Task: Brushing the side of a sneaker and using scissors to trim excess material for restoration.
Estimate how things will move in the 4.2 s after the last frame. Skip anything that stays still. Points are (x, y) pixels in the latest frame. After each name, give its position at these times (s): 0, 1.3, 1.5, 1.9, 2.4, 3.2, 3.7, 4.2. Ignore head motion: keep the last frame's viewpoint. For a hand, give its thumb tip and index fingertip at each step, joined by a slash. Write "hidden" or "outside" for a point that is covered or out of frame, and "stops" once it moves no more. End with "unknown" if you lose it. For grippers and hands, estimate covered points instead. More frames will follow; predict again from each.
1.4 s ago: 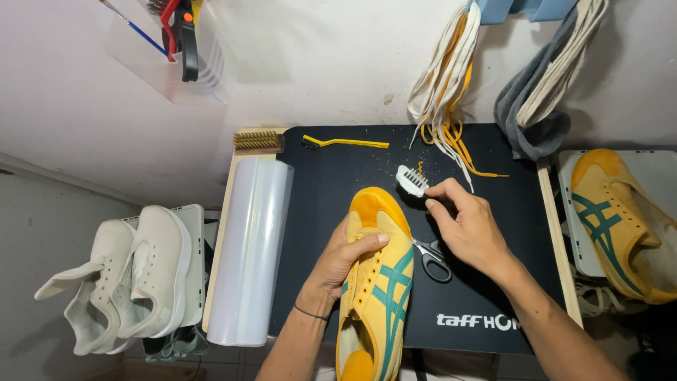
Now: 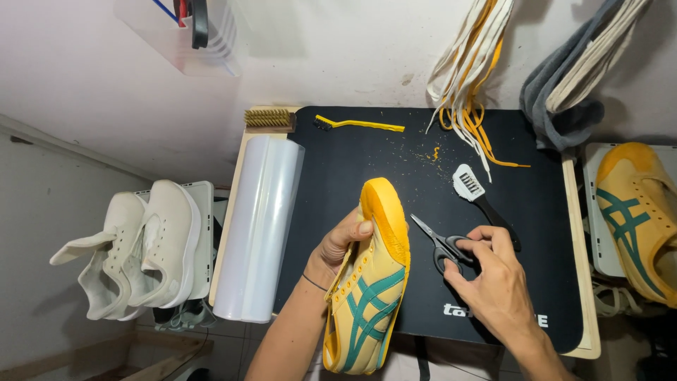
yellow sneaker with green stripes: (369, 277) (393, 262) (398, 241) (410, 192) (393, 146) (374, 132) (365, 115) (375, 119)
black-handled scissors: (441, 243) (500, 192) (500, 153) (562, 43) outside (508, 40) (485, 64) (466, 59)
left hand: (371, 225)/(404, 222) (396, 201)/(395, 189) (404, 179)/(400, 158) (409, 121)/(427, 81) (385, 58)/(426, 45) (368, 34)/(407, 42) (361, 23)/(407, 28) (370, 39)/(411, 38)
right hand: (449, 266)/(458, 246) (466, 209)/(470, 199) (468, 173)/(460, 163) (508, 86)/(492, 89) (571, 69)/(535, 101) (522, 90)/(497, 140) (471, 140)/(500, 133) (453, 140)/(513, 132)

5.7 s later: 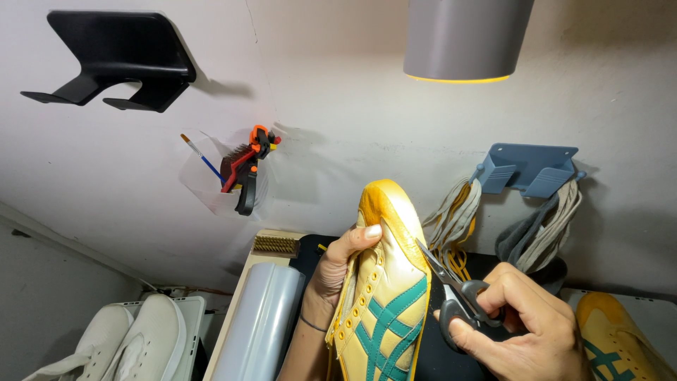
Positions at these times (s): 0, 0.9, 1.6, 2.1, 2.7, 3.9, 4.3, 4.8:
left hand: (377, 232)/(408, 233) (379, 232)/(405, 225) (378, 233)/(402, 229) (379, 233)/(401, 223) stops

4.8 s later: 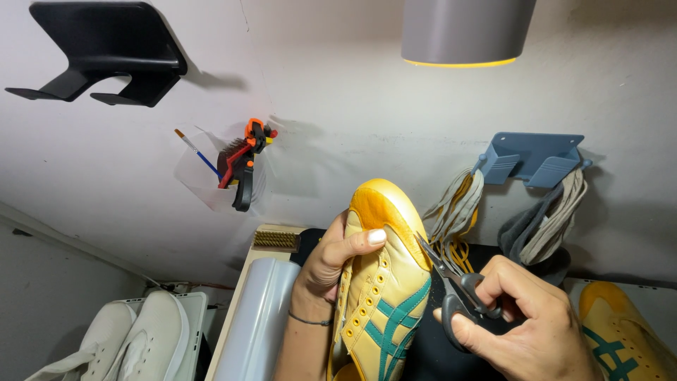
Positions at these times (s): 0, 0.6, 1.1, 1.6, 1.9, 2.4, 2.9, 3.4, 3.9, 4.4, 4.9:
yellow sneaker with green stripes: (386, 288) (388, 291) (386, 287) (383, 286) (380, 285) (415, 296) (421, 352) outside outside outside outside
black-handled scissors: (452, 283) (453, 281) (458, 277) (470, 254) (519, 241) (490, 258) (466, 293) (443, 311) (436, 321) (439, 334) (441, 377)
left hand: (381, 236)/(398, 216) (387, 238)/(405, 224) (383, 235)/(402, 219) (379, 234)/(400, 219) (379, 228)/(400, 219) (424, 231)/(402, 220) (431, 326)/(405, 277) (403, 329)/(397, 328) (366, 329)/(388, 311) outside/(378, 359) outside/(360, 366)
right hand: (447, 312)/(494, 322) (457, 304)/(502, 322) (449, 305)/(492, 313) (453, 281)/(496, 294) (494, 266)/(480, 254) (478, 262)/(454, 264) (456, 297)/(420, 299) (436, 316)/(414, 338) (429, 323)/(405, 338) (427, 337)/(399, 333) outside

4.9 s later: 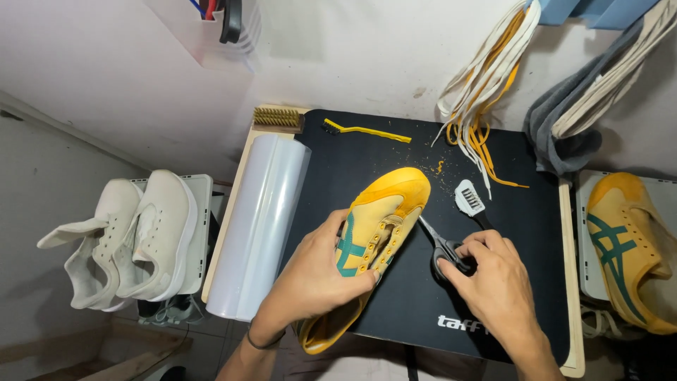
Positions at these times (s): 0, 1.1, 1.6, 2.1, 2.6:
yellow sneaker with green stripes: (365, 252) (388, 246) (398, 204) (400, 209) (405, 236)
left hand: (374, 275)/(365, 224) (381, 275)/(401, 214) (367, 224)/(343, 210) (382, 244)/(388, 230) (386, 236)/(421, 223)
right hand: (443, 263)/(459, 257) (429, 258)/(423, 217) (473, 242)/(467, 211) (468, 267)/(463, 219) (505, 273)/(467, 212)

